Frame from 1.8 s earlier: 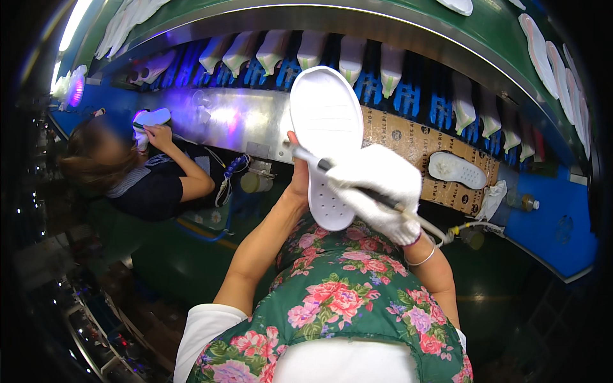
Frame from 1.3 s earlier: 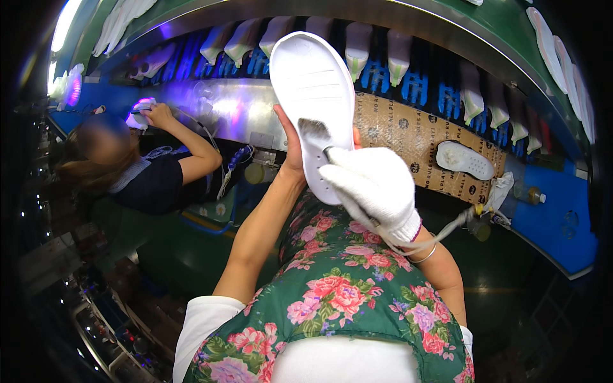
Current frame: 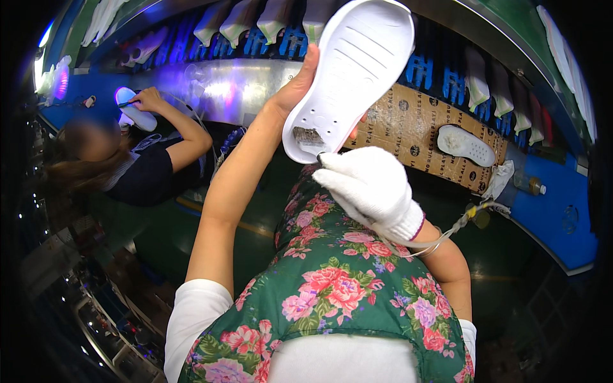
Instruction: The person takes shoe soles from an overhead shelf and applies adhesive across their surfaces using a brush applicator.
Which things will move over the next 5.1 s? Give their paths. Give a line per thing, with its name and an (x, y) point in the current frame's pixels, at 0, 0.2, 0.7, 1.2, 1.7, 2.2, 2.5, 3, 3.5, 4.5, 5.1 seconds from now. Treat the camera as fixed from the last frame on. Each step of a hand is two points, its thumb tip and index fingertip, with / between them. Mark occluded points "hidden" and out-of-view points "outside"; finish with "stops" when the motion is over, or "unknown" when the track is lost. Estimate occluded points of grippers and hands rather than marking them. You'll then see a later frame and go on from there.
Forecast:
adhesive brush with hose: (331, 165) (327, 182) (339, 174) (349, 159) (343, 160) (397, 114) (372, 137) (375, 136) (368, 113) (349, 128) (352, 145)
white shoe sole: (347, 84) (358, 96) (362, 123) (359, 116) (361, 104) (357, 97) (343, 115) (341, 102) (367, 103) (345, 69) (333, 65)
left hand: (296, 42)/(372, 71) (327, 50)/(377, 82) (398, 95)/(376, 111) (397, 87)/(378, 96) (389, 72)/(372, 88) (349, 83)/(376, 86) (316, 95)/(344, 86) (292, 104)/(366, 90) (335, 113)/(382, 104) (297, 78)/(368, 63) (281, 72)/(359, 61)
right hand: (332, 189)/(322, 179) (332, 199)/(320, 187) (340, 185)/(332, 174) (350, 168)/(346, 156) (346, 171)/(343, 156) (393, 121)/(396, 104) (366, 144)/(367, 131) (371, 145)/(374, 129) (367, 133)/(367, 110) (352, 142)/(351, 122) (350, 162)/(344, 150)

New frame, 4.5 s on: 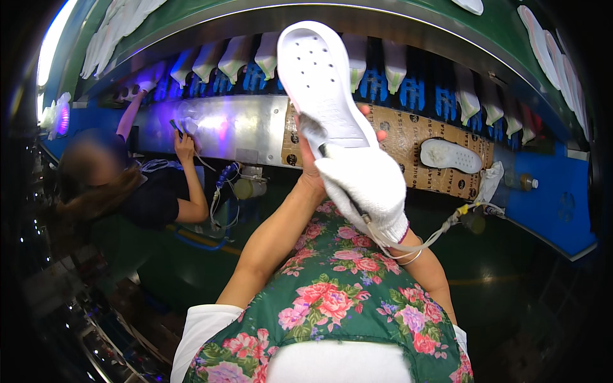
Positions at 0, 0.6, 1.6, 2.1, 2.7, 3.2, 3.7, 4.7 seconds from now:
adhesive brush with hose: (332, 163) (337, 177) (330, 192) (317, 201) (350, 174) (383, 160) (371, 165) (380, 157)
white shoe sole: (328, 103) (316, 103) (355, 124) (354, 111) (326, 123) (288, 122) outside outside
left hand: (285, 116)/(349, 96) (270, 112)/(341, 94) (287, 97)/(360, 108) (282, 86)/(362, 97) (291, 115)/(340, 112) (235, 149)/(318, 123) outside (120, 79)/(116, 68)
right hand: (337, 174)/(333, 158) (337, 192)/(330, 183) (332, 211)/(323, 200) (323, 212)/(317, 200) (345, 182)/(344, 169) (379, 168)/(380, 153) (369, 167)/(370, 156) (381, 158)/(381, 145)

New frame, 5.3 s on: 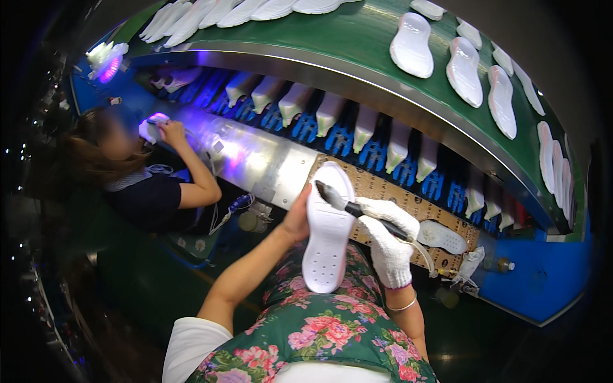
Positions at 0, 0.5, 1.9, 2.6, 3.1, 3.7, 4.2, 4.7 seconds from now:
adhesive brush with hose: (364, 214) (381, 195) (331, 231) (320, 247) (325, 247) (322, 239) (318, 243) (332, 236)
white shoe sole: (329, 228) (348, 209) (322, 179) (310, 169) (333, 169) (356, 189) (342, 209) (342, 204)
left hand: (306, 180)/(335, 184) (312, 184)/(370, 202) (284, 164)/(350, 183) (273, 147)/(339, 166) (297, 137)/(359, 164) (355, 155)/(371, 180) (376, 190)/(354, 198) (379, 194)/(355, 193)
right hand: (360, 222)/(363, 210) (376, 203)/(382, 191) (326, 244)/(320, 236) (320, 261)/(316, 252) (326, 260)/(321, 248) (323, 259)/(316, 246) (319, 256)/(314, 245) (335, 243)/(331, 233)

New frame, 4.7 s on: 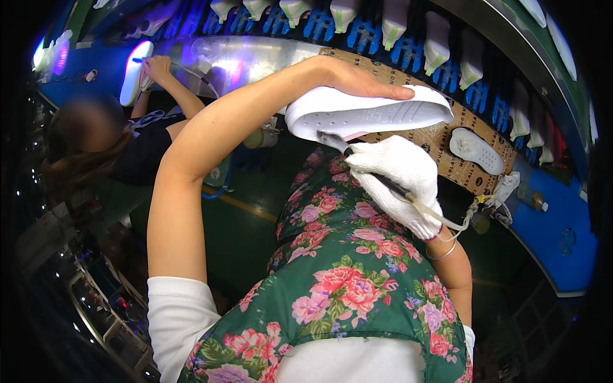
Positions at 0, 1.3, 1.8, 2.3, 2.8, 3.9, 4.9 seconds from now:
adhesive brush with hose: (360, 161) (409, 126) (409, 147) (432, 107) (404, 121) (385, 149) (360, 176)
white shoe sole: (369, 114) (374, 111) (380, 93) (404, 106) (396, 77) (384, 45) (450, 86)
left hand: (420, 103)/(384, 100) (363, 97)/(382, 92) (317, 106)/(390, 82) (355, 112)/(403, 100) (348, 90)/(414, 96) (310, 48)/(413, 62) (356, 31)/(431, 67)
right hand: (364, 170)/(357, 158) (407, 132)/(406, 118) (402, 158)/(412, 144) (414, 143)/(430, 107) (404, 137)/(415, 113) (379, 156)/(385, 144) (360, 183)/(359, 174)

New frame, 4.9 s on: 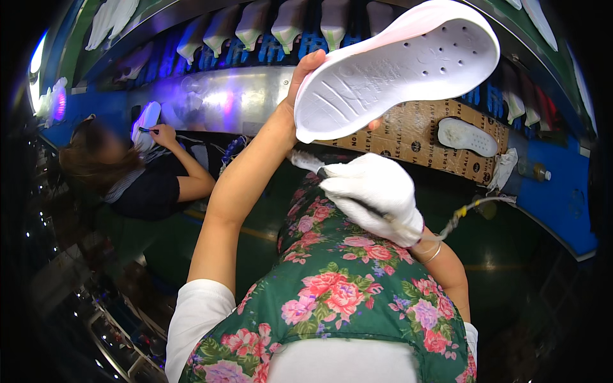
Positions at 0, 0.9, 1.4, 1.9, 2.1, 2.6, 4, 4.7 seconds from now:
adhesive brush with hose: (335, 181) (413, 87) (412, 135) (401, 146) (393, 149) (385, 142) (351, 103) (335, 106)
white shoe sole: (393, 74) (356, 102) outside outside outside stops
white shoe sole: hidden hidden hidden hidden hidden (107, 16) (107, 15) (92, 36)
left hand: (306, 48)/(387, 62) (308, 91)/(364, 91) outside outside outside outside (125, 6)/(129, 3) outside
right hand: (338, 188)/(333, 179) (404, 104)/(404, 89) (411, 139)/(413, 125) (401, 146)/(403, 134) (392, 149)/(394, 136) (387, 140)/(388, 129) (347, 97)/(348, 92) (334, 104)/(337, 96)

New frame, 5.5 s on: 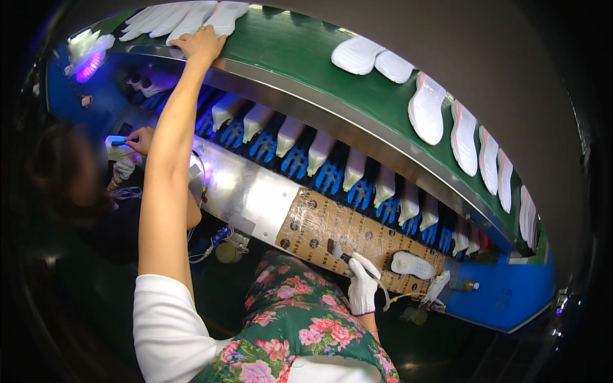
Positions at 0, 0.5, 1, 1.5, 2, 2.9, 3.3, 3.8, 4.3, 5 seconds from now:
adhesive brush with hose: (351, 261) (353, 259) (349, 252) (385, 250) (357, 261) (378, 233) (364, 236) (337, 253) (337, 243) (315, 263)
white shoe sole: (394, 66) (397, 59) (282, 42) (241, 139) (318, 262) (359, 245) (351, 240) (327, 221) (315, 206) (304, 194)
white shoe sole: (357, 55) (344, 47) (228, 41) (254, 48) hidden hidden hidden hidden hidden hidden
left hand: (231, 33)/(211, 25) (369, 63)/(370, 55) (271, 44)/(273, 33) (173, 148)/(164, 128) (305, 217)/(321, 220) (331, 229)/(362, 226) (317, 221)/(352, 217) (289, 204)/(331, 197) (269, 194)/(334, 203) (261, 180)/(325, 197)
right hand: (353, 260)/(354, 254) (355, 259)/(357, 252) (353, 251)/(353, 242) (392, 249)/(387, 238) (360, 264)/(361, 251) (373, 241)/(375, 232) (359, 248)/(359, 239) (340, 260)/(339, 251) (332, 259)/(330, 249) (315, 275)/(311, 268)

